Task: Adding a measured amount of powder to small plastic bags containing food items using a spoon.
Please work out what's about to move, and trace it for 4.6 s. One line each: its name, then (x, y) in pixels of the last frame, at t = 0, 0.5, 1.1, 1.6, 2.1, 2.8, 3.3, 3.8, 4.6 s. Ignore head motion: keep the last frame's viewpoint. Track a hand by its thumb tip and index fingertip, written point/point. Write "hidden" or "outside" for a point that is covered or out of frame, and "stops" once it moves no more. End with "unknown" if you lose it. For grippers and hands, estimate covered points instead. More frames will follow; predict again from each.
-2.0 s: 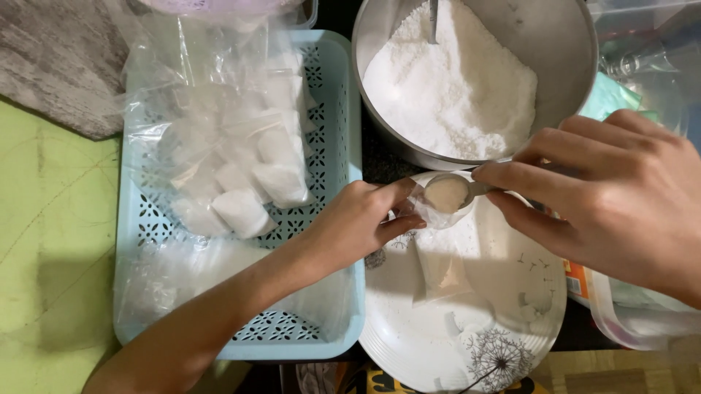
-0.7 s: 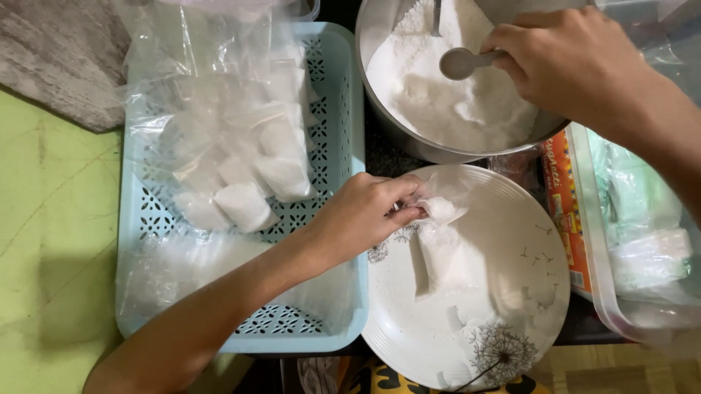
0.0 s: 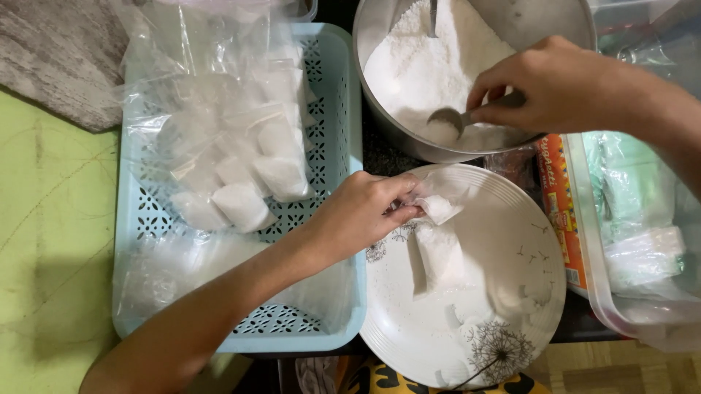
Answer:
gray measuring spoon: (466, 118) (507, 124) (480, 179) (482, 167) (463, 93) stops
small clear plastic bag: (439, 243) (439, 242) (444, 244) (442, 244) (438, 242) (436, 246) (443, 243) (450, 221) (459, 205)
left hand: (420, 216)/(422, 190) (418, 218)/(423, 192) (427, 215)/(428, 195) (423, 216)/(426, 196) (413, 212)/(427, 191) (422, 221)/(430, 208) (434, 225)/(437, 223) (442, 242)/(455, 197) (429, 208)/(442, 211)
right hand: (476, 118)/(477, 117) (525, 128)/(517, 115) (498, 178)/(506, 166) (532, 173)/(501, 158) (478, 96)/(460, 69) (462, 204)/(459, 193) (492, 208)/(488, 154) (459, 221)/(458, 206) (472, 215)/(467, 185)

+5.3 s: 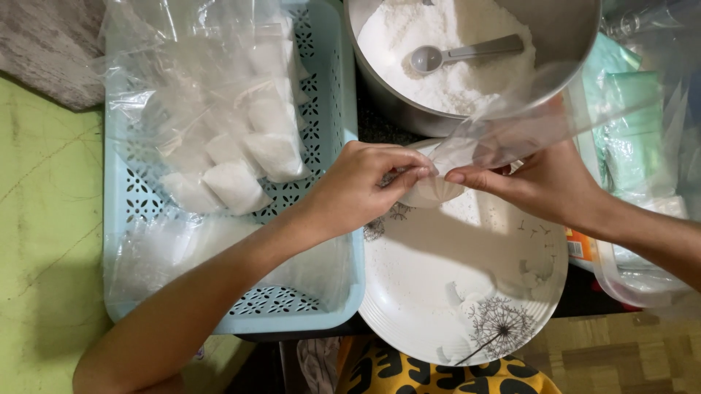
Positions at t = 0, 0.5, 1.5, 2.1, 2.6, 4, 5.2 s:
small clear plastic bag: (451, 164) (456, 162) (432, 164) (433, 167) (432, 170) (269, 169) (274, 174)
left hand: (426, 173)/(435, 172) (434, 176)/(445, 162) (421, 156)/(435, 143) (421, 152)/(412, 119) (432, 177)/(444, 172) (122, 24)/(142, 30) (385, 177)/(391, 184)
right hand: (458, 180)/(460, 178) (489, 144)/(485, 150) (445, 200)/(444, 164) (462, 151)/(454, 168) (441, 186)/(433, 176) (254, 134)/(268, 162) (368, 267)/(343, 270)

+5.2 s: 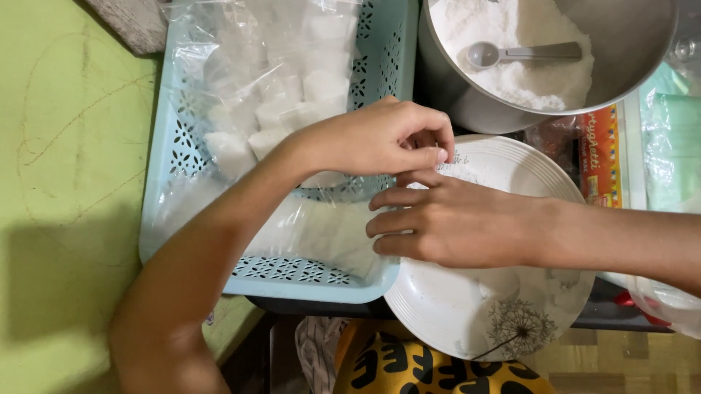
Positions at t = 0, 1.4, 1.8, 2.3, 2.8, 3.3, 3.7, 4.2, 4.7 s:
small clear plastic bag: hidden (468, 189) (486, 209) (487, 220) (479, 240) (472, 238) (473, 237) (478, 241) (472, 236)
left hand: (447, 158)/(447, 167) (450, 162)/(455, 163) (462, 177)/(475, 144) (474, 199)/(490, 137) (454, 206)/(490, 140) (439, 170)/(484, 145) (439, 178)/(458, 173) (451, 190)/(461, 176) (446, 191)/(461, 170)
right hand: (408, 247)/(383, 247) (490, 211)/(501, 173) (483, 191)/(484, 188) (486, 179)/(483, 169) (483, 192)/(490, 180) (479, 199)/(492, 188) (491, 215)/(492, 199) (490, 217)/(482, 168) (520, 63)/(527, 42)

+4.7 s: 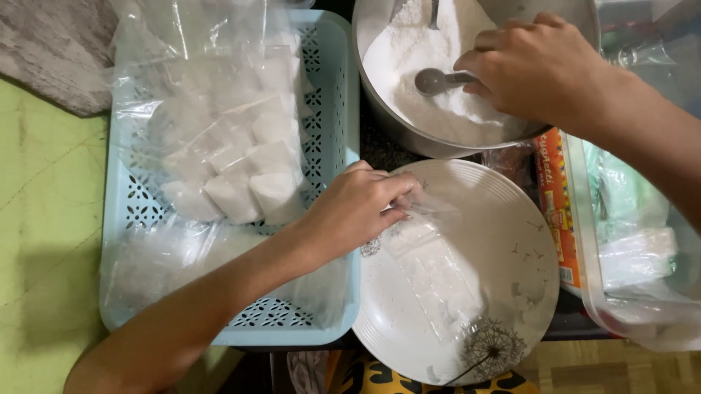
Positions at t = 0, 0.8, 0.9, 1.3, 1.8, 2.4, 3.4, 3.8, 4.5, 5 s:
gray measuring spoon: (456, 79) (460, 37) (469, 45) (466, 97) (485, 101) (492, 176) (449, 193) (495, 65) (456, 102) (478, 87)
right hand: (465, 87)/(470, 65) (509, 16)/(494, 27) (497, 24)/(495, 22) (480, 92)/(472, 92) (497, 104)/(491, 94) (505, 187)/(486, 168) (487, 191)/(464, 185) (504, 56)/(513, 50) (476, 94)/(464, 96) (498, 82)/(484, 82)

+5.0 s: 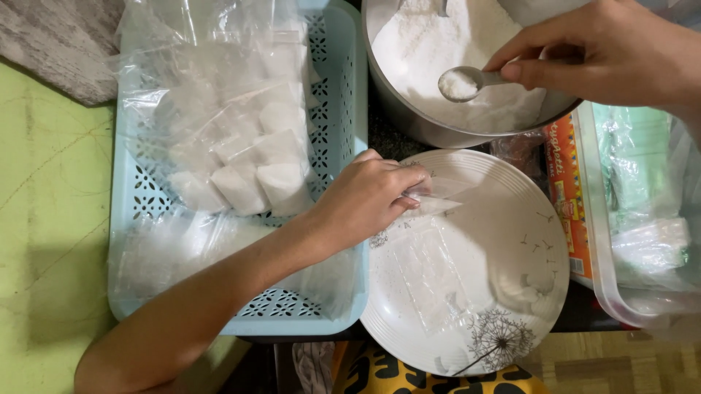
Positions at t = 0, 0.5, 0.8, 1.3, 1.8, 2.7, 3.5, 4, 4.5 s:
gray measuring spoon: (490, 79) (509, 139) (503, 167) (473, 176) (479, 166) (454, 82) (505, 106) (501, 166) (478, 178)
right hand: (511, 73)/(495, 74) (520, 156)/(505, 131) (514, 175)/(503, 150) (496, 166)/(489, 168) (511, 156)/(496, 158) (497, 72)/(451, 78) (525, 103)/(508, 95) (515, 174)/(501, 152) (503, 176)/(497, 169)

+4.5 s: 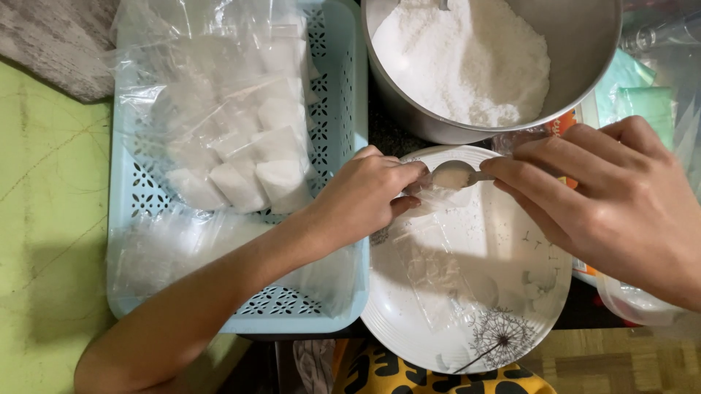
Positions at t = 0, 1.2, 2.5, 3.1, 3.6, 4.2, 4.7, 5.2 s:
gray measuring spoon: (476, 175) (474, 43) (516, 117) (498, 163) (478, 174) (488, 108) (459, 35) (477, 101)
right hand: (501, 173)/(495, 166) (507, 30)/(477, 25) (531, 123)/(517, 105) (507, 169)/(499, 154) (492, 173)/(495, 163) (519, 107)/(522, 105) (491, 24)/(468, 23) (486, 103)/(487, 95)

